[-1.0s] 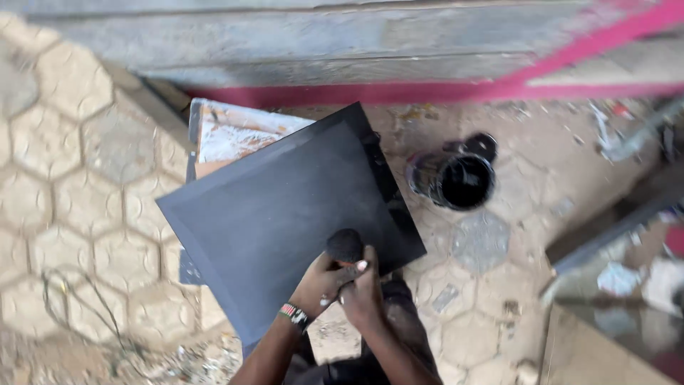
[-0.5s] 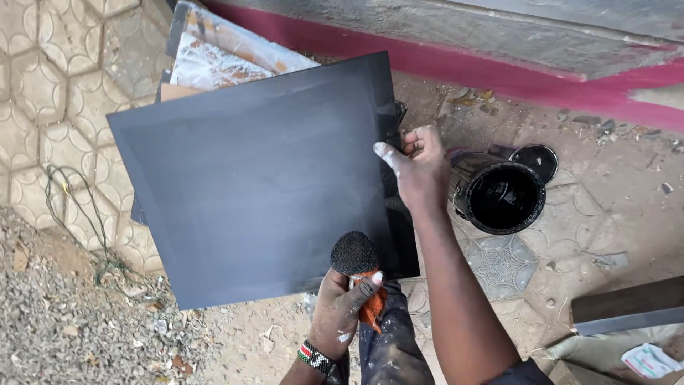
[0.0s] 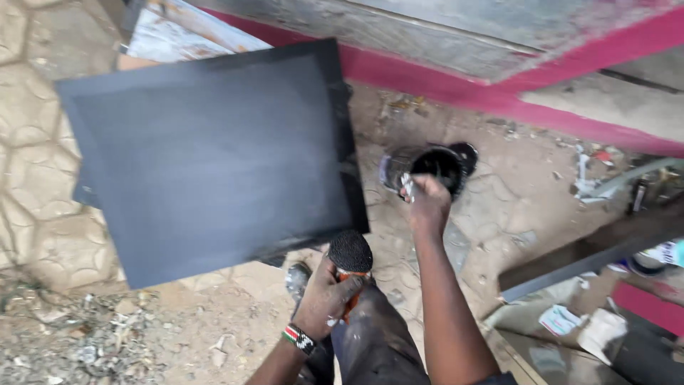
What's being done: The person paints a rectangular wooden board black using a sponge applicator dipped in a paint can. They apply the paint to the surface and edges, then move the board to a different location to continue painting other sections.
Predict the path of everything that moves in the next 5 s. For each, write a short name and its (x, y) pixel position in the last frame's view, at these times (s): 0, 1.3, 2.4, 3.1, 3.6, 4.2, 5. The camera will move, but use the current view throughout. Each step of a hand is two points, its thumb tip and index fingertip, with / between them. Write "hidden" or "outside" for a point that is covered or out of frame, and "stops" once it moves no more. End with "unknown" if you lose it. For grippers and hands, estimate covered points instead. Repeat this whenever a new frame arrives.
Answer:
orange sponge applicator with black paint-soaked tip: (349, 267) (466, 223) (491, 241) (290, 205) (265, 108) (272, 108) (271, 108)
gray sandpaper sheet with purple edge: hidden (436, 172) (495, 198) (422, 215) (369, 158) (370, 142) (368, 128)
left hand: (370, 276)/(359, 267) (468, 215)/(463, 220) (498, 243)/(495, 237) (309, 206)/(310, 209) (275, 113)/(273, 116) (283, 119)/(280, 116) (282, 123)/(273, 124)
right hand: (411, 185)/(408, 181) (437, 170)/(439, 149) (507, 191)/(504, 185) (443, 211)/(454, 204) (356, 155)/(363, 145) (355, 131)/(358, 127) (353, 116)/(364, 109)

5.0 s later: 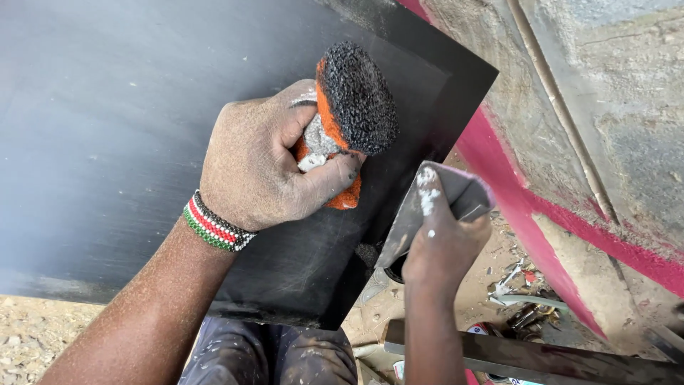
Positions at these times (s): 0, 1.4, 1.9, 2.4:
gray sandpaper sheet with purple edge: (433, 212) (432, 221) (418, 240) (386, 283)
left hand: (346, 163)/(329, 150) (353, 159)/(337, 146) (361, 155)/(350, 133) (356, 155)/(347, 143)
right hand: (425, 182)/(445, 183) (419, 189)/(450, 189) (407, 210)/(423, 202) (380, 251)/(391, 238)

